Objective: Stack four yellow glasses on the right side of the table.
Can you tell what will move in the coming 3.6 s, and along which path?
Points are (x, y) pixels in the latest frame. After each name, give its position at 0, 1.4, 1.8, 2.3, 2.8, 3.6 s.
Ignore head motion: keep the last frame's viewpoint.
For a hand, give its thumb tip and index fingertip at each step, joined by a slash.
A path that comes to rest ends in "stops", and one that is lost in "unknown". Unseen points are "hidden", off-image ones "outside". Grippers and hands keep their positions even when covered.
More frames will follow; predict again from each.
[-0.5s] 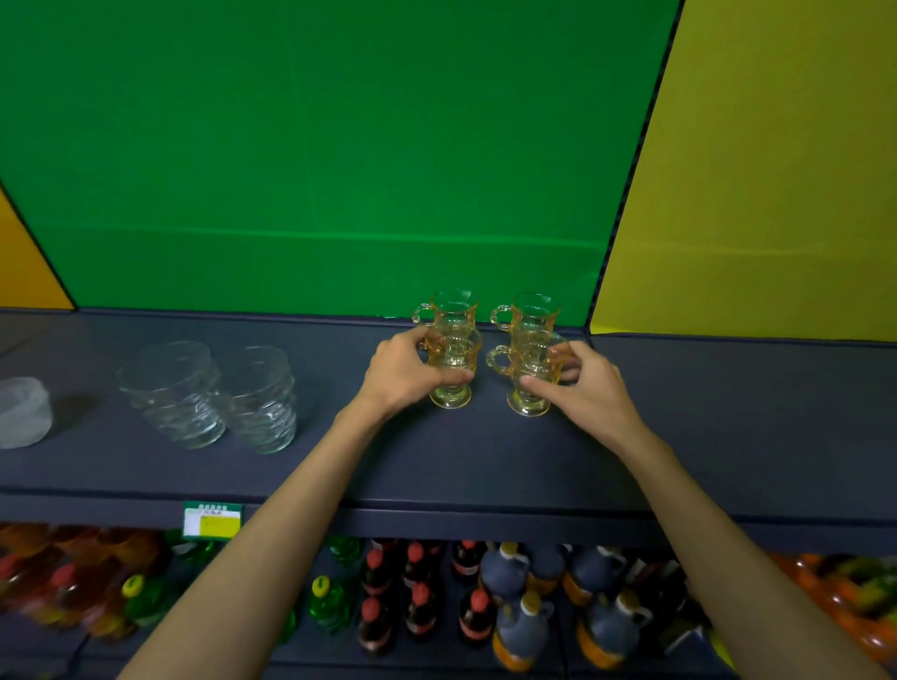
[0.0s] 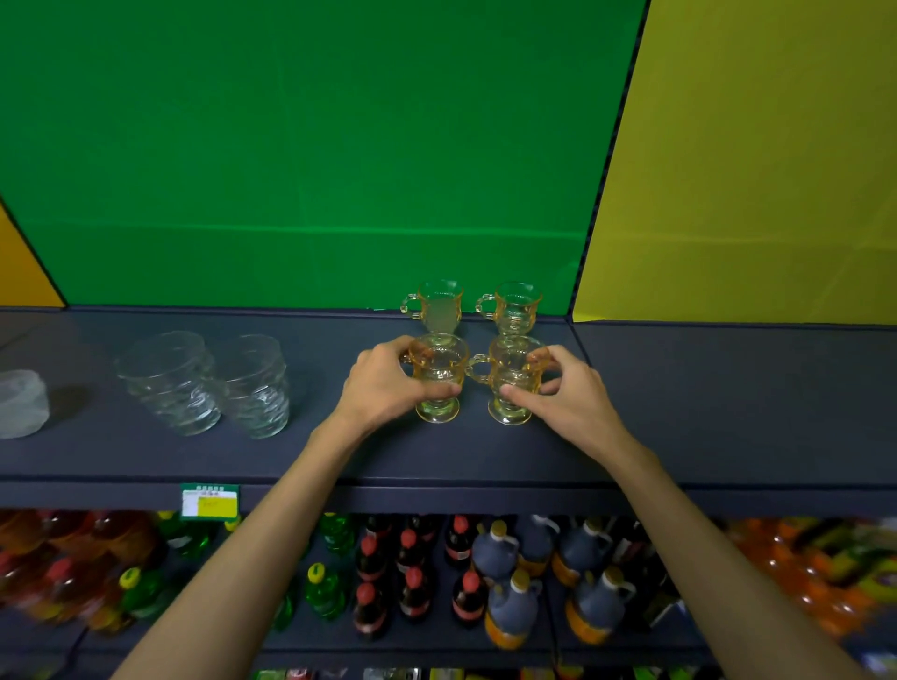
yellow footed glass mug: (440, 308) (440, 308) (440, 308) (443, 310) (449, 316) (445, 331)
yellow footed glass mug: (516, 311) (516, 311) (516, 311) (515, 313) (509, 318) (512, 332)
left hand: (461, 385)/(430, 357) (434, 319)/(415, 321) (438, 314)/(411, 274) (451, 319)/(425, 281) (453, 330)/(439, 297) (441, 355)/(439, 318)
right hand: (501, 388)/(526, 360) (532, 342)/(535, 325) (541, 320)/(554, 299) (516, 312)/(539, 282) (505, 320)/(525, 292) (507, 346)/(524, 314)

